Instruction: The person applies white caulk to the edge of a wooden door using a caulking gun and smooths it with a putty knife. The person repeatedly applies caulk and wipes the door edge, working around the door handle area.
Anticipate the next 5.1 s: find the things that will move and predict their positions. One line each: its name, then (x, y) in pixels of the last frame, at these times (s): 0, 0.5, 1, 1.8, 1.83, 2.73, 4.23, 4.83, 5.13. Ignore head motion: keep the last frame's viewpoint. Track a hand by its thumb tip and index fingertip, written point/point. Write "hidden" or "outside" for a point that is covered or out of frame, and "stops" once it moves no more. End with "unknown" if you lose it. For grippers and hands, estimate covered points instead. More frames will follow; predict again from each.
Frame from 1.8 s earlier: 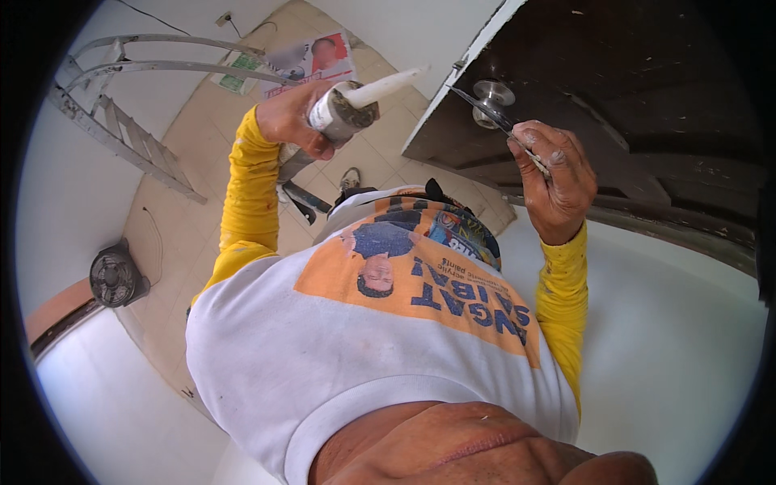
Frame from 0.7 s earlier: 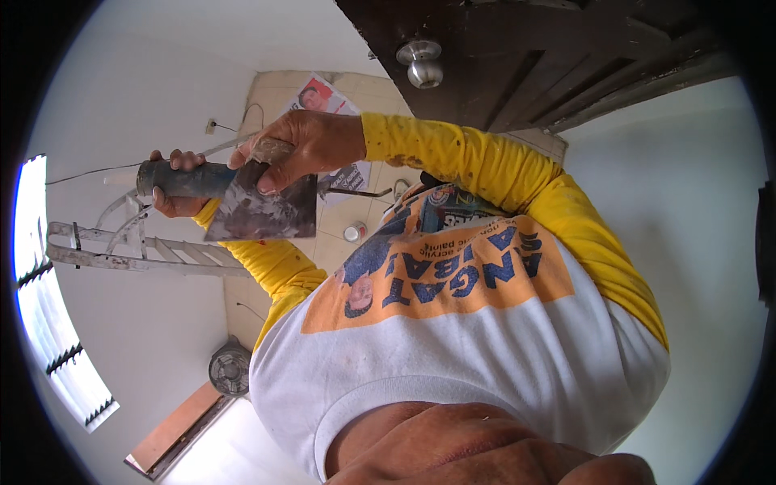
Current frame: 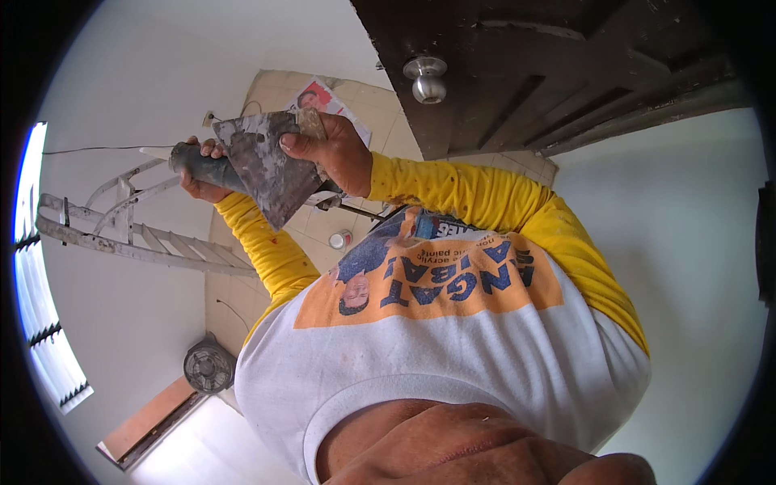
caulking gun with white cartridge: (218, 170) (214, 194) (247, 195) (280, 188) (281, 189) (288, 145) (281, 154) (294, 165) (284, 179)
wide metal putty knife: (269, 161) (318, 119) (318, 49) (424, 50) (426, 51) (411, 73) (420, 66) (432, 68) (488, 59)
left hand: (181, 175)/(191, 139) (172, 197)/(182, 130) (252, 222)/(282, 136) (289, 225)/(316, 166) (289, 224)/(317, 164) (310, 163)/(311, 105) (303, 166)/(305, 116) (309, 192)/(336, 124) (299, 195)/(310, 135)
right hand: (281, 141)/(277, 145) (351, 127)/(329, 104) (402, 53)/(357, 53) (474, 60)/(456, 53) (477, 64)/(459, 54) (443, 65)/(434, 37) (453, 101)/(425, 91) (465, 100)/(443, 92) (517, 99)/(493, 82)

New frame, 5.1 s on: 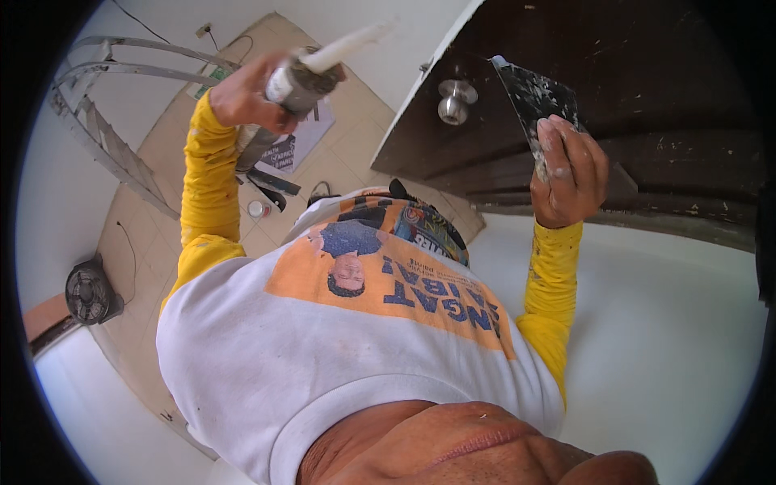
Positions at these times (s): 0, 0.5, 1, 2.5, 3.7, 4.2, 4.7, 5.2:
caulking gun with white cartridge: (281, 102) (278, 121) (274, 122) (275, 120) (273, 118) (274, 122) (277, 121) (292, 120)
wide metal putty knife: (537, 107) (477, 104) (488, 98) (482, 87) (488, 98) (489, 84) (500, 92) (508, 114)
left hand: (288, 126)/(331, 76) (279, 143)/(311, 107) (274, 144)/(304, 108) (276, 144)/(307, 105) (275, 138)/(310, 103) (276, 139)/(311, 105) (278, 142)/(314, 106) (289, 145)/(329, 109)
right hand: (535, 148)/(535, 125) (500, 129)/(490, 110) (500, 107)/(492, 95) (501, 93)/(491, 85) (508, 106)/(503, 98) (502, 87)/(507, 76) (514, 94)/(525, 85) (518, 132)/(529, 120)

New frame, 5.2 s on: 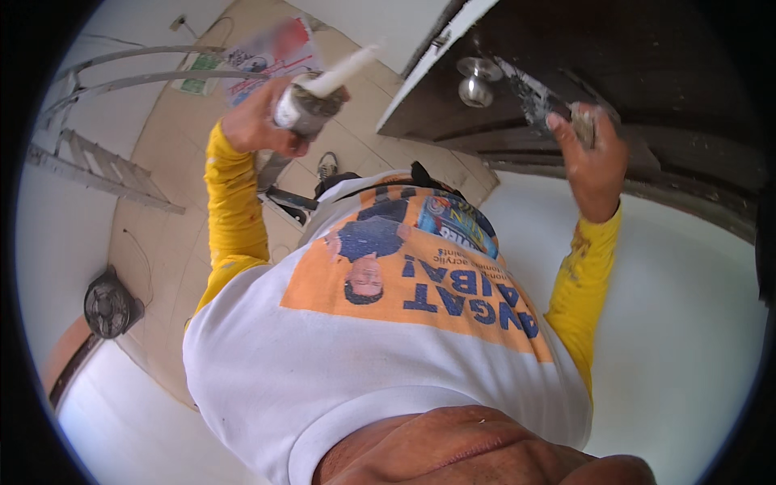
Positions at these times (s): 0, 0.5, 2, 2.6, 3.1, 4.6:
caulking gun with white cartridge: (296, 121) (317, 125) (328, 140) (313, 135) (314, 134) (304, 127)
wide metal putty knife: (540, 99) (480, 104) (471, 89) (459, 127) (484, 109) (529, 96)
left hand: (298, 153)/(336, 101) (310, 166)/(362, 115) (301, 155)/(386, 140) (310, 153)/(376, 118) (323, 165)/(375, 119) (305, 148)/(345, 98)
right hand: (552, 121)/(563, 106) (501, 128)/(513, 109) (481, 130)/(485, 117) (495, 158)/(484, 142) (509, 150)/(513, 134) (535, 107)/(542, 102)

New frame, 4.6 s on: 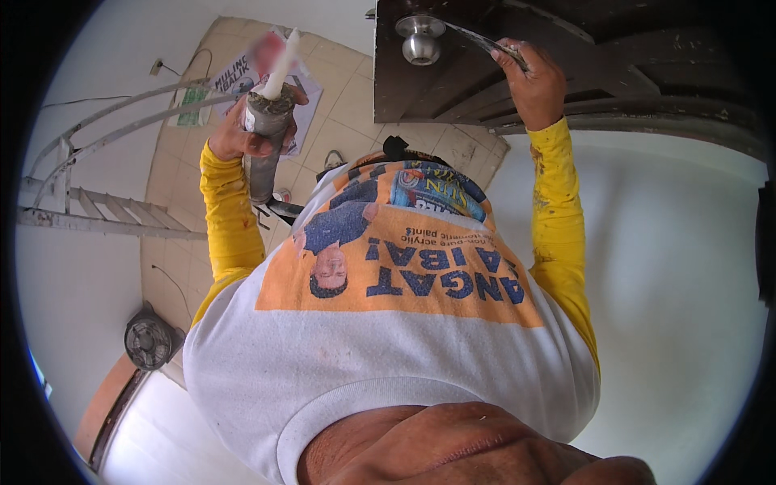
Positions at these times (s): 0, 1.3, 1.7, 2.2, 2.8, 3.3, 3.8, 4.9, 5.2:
caulking gun with white cartridge: (266, 133) (259, 144) (260, 141) (263, 141) (263, 143) (231, 161) (167, 173) (163, 231) (166, 220)
wide metal putty knife: (485, 44) (487, 32) (469, 22) (462, 23) (533, 40) (474, 80) (363, 78) hidden hidden
left hand: (267, 152)/(301, 97) (265, 161)/(297, 104) (262, 161)/(299, 104) (264, 163)/(300, 104) (268, 162)/(300, 105) (231, 163)/(248, 100) (104, 175)/(112, 102) (152, 217)/(138, 149) (148, 228)/(126, 147)
right hand: (495, 53)/(502, 46) (499, 47)/(512, 43) (491, 30)/(494, 23) (491, 32)/(478, 19) (545, 57)/(557, 54) (505, 78)/(500, 61) (383, 49)/(330, 46) unknown

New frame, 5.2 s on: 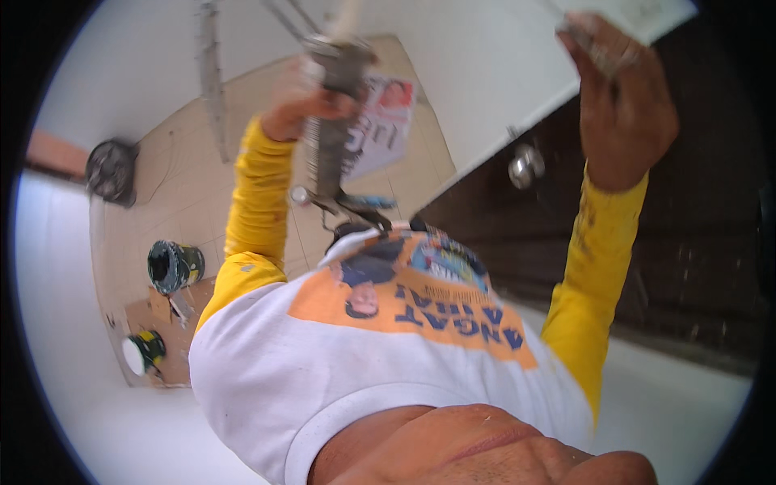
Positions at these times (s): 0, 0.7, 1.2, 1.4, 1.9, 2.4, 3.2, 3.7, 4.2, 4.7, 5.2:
caulking gun with white cartridge: (333, 121) (346, 128) (319, 92) (308, 101) (289, 118) (302, 115) (324, 75) (389, 48) (414, 66) (434, 66) (427, 71)
wide metal putty knife: (588, 42) (531, 136) (461, 92) (459, 89) (473, 75) (491, 5) (478, 30) (565, 43) (501, 195) (499, 242) (522, 240)
left hand: (330, 110)/(361, 62) (358, 108)/(375, 64) (271, 35)/(302, 11) (265, 49)/(290, 26) (266, 84)/(289, 43) (321, 126)/(348, 68) (328, 98)/(368, 59) (386, 67)/(419, 40) (419, 79)/(441, 76) (434, 79)/(457, 88) (429, 83)/(453, 91)
right hand: (569, 41)/(575, 20) (592, 190)/(552, 112) (469, 124)/(419, 126) (463, 114)/(414, 134) (470, 106)/(442, 90) (519, 41)/(503, 40) (529, 51)/(514, 55) (542, 78)/(529, 75) (471, 187)/(490, 183) (476, 230)/(467, 236) (511, 238)/(500, 242)

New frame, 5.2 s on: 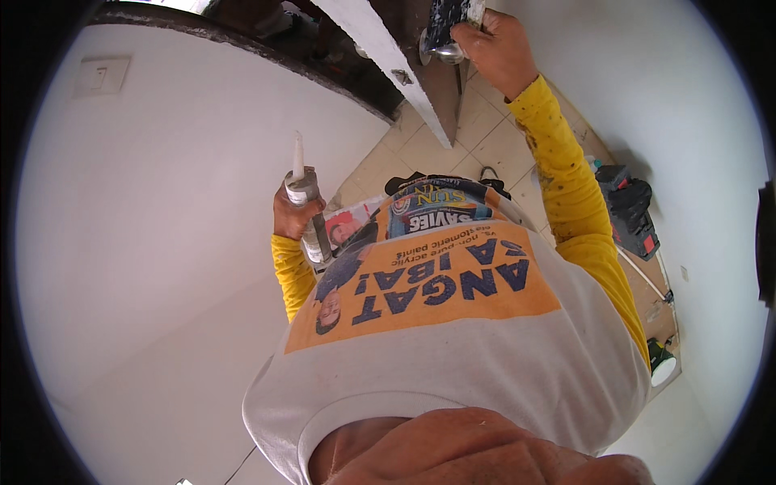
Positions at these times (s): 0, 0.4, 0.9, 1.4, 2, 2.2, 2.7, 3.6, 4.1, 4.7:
wide metal putty knife: (452, 19) (444, 19) (435, 10) outside outside (456, 1) (430, 24) (409, 94) (438, 15) (419, 5)
dark brown wooden door: (407, 44) (407, 44) (407, 44) (407, 44) (407, 44) (407, 44) (398, 35) (387, 18) (392, 36) (397, 35)
right hand: (458, 32)/(467, 42) (443, 25)/(457, 33) (428, 17)/(445, 25) outside/(433, 1) outside/(436, 2) (453, 22)/(453, 37) (439, 64)/(445, 63) (443, 109)/(425, 75) (442, 34)/(446, 48) outside/(439, 12)

